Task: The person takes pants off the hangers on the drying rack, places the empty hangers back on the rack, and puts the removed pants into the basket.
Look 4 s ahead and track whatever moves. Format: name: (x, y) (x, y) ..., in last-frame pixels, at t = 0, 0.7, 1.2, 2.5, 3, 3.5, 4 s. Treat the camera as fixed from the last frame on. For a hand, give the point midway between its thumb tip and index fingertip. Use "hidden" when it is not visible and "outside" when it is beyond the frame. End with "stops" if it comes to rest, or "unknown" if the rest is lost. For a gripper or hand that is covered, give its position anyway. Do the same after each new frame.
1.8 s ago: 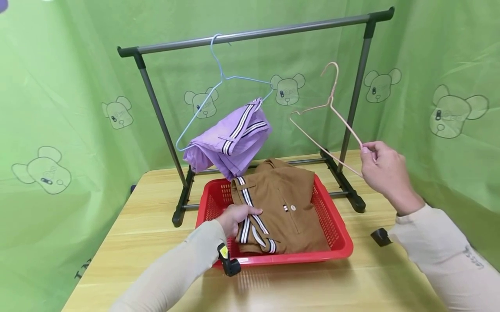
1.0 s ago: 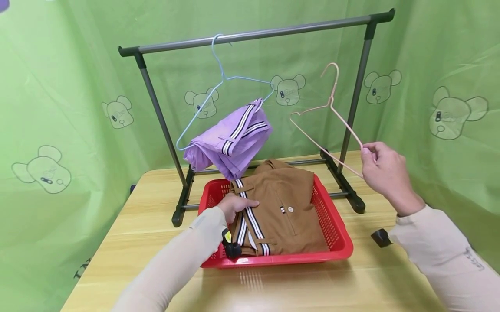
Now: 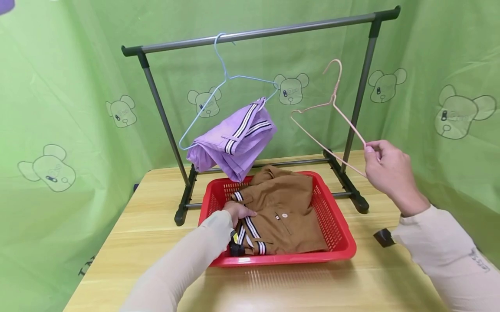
pink wire hanger: (334, 118) (334, 116) (333, 115) (338, 104) (341, 87) (339, 76) (335, 71)
left hand: (258, 211) (253, 206) (252, 198) (249, 188) (231, 185) (224, 197) (222, 205)
right hand: (376, 146) (376, 145) (376, 144) (383, 133) (388, 119) (388, 107) (382, 98)

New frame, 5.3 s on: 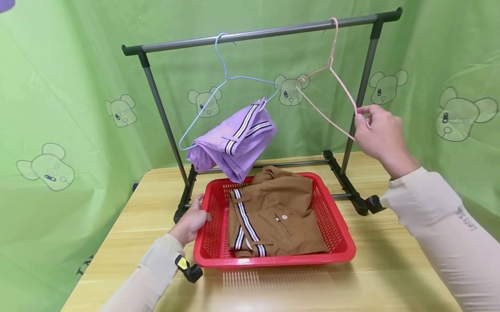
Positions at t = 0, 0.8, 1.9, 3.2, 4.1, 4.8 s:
left hand: (220, 205) (219, 205) (221, 207) (190, 142) (217, 132) (213, 130)
right hand: (366, 114) (372, 132) (353, 185) (335, 189) stops

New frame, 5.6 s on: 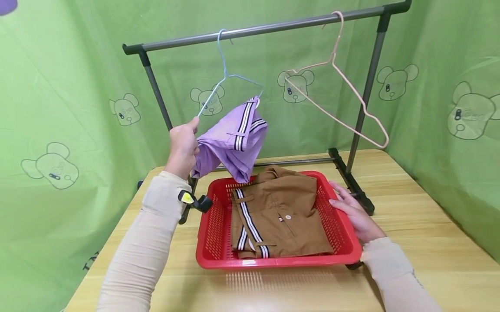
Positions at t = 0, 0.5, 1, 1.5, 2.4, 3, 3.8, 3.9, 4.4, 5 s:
light blue wire hanger: (226, 92) (228, 93) (227, 92) (228, 91) (223, 88) (222, 86) stops
left hand: (212, 121) (211, 119) (210, 119) (209, 119) (204, 121) (201, 120) (199, 121) (199, 122) (198, 122) (195, 124)

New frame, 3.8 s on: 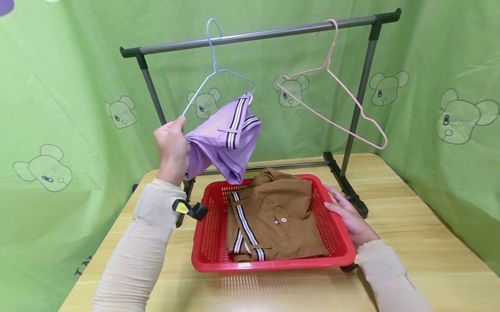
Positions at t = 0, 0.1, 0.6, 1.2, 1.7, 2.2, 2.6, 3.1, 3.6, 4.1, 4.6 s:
light blue wire hanger: (216, 88) (216, 88) (216, 86) (216, 88) (215, 93) (216, 98) (218, 101) (217, 106) (219, 109) (222, 111) (227, 111)
purple pants with striped waistband: (227, 140) (227, 140) (226, 139) (225, 141) (223, 147) (223, 151) (226, 154) (225, 158) (227, 161) (228, 162) (233, 162)
left hand: (195, 125) (195, 125) (194, 125) (191, 127) (190, 131) (190, 134) (191, 137) (192, 141) (194, 142) (197, 142) (201, 141)
right hand: (335, 192) (335, 192) (336, 192) (336, 192) (336, 192) (335, 191) (346, 188) (353, 176) (342, 172) (343, 193) (313, 172)

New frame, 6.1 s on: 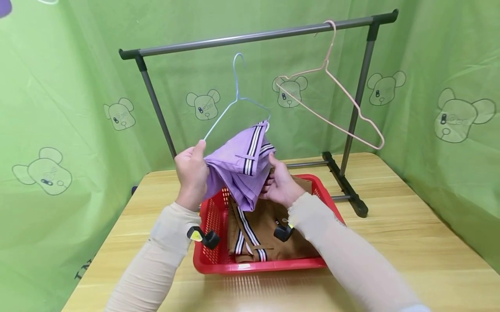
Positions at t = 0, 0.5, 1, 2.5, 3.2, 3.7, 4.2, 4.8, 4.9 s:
light blue wire hanger: (237, 116) (240, 119) (246, 123) (251, 124) (249, 125) (246, 126) (242, 128) (237, 130) (236, 131)
purple pants with striped waistband: (242, 165) (242, 166) (247, 166) (252, 161) (254, 155) (254, 152) stops
left hand: (215, 150) (218, 155) (224, 157) (228, 162) (227, 163) (225, 163) (222, 162) stops
right hand: (276, 162) (267, 152) (261, 163) (266, 152) (270, 149) (271, 146) (272, 145) stops

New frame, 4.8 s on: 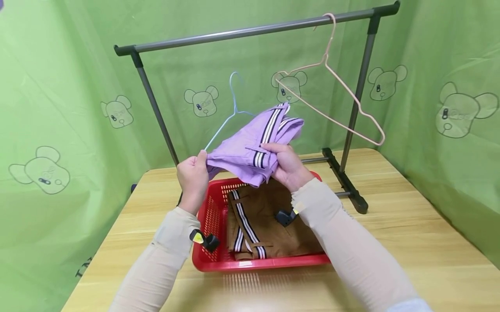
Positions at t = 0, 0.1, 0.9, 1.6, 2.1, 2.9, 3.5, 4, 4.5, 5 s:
light blue wire hanger: (235, 127) (234, 127) (226, 129) (215, 127) (214, 125) (210, 124) (200, 122) (194, 119) (196, 121) (197, 122)
purple pants with striped waistband: (255, 148) (256, 147) (263, 149) (261, 154) (253, 162) (240, 177) (242, 182) (239, 190) (244, 199) (251, 202)
left hand: (217, 161) (217, 160) (211, 159) (202, 158) (200, 157) (197, 155) (187, 154) (181, 150) (183, 151) (185, 153)
right hand: (273, 141) (274, 140) (283, 140) (288, 142) (280, 151) (265, 162) (265, 170) (259, 180) (260, 189) (273, 192)

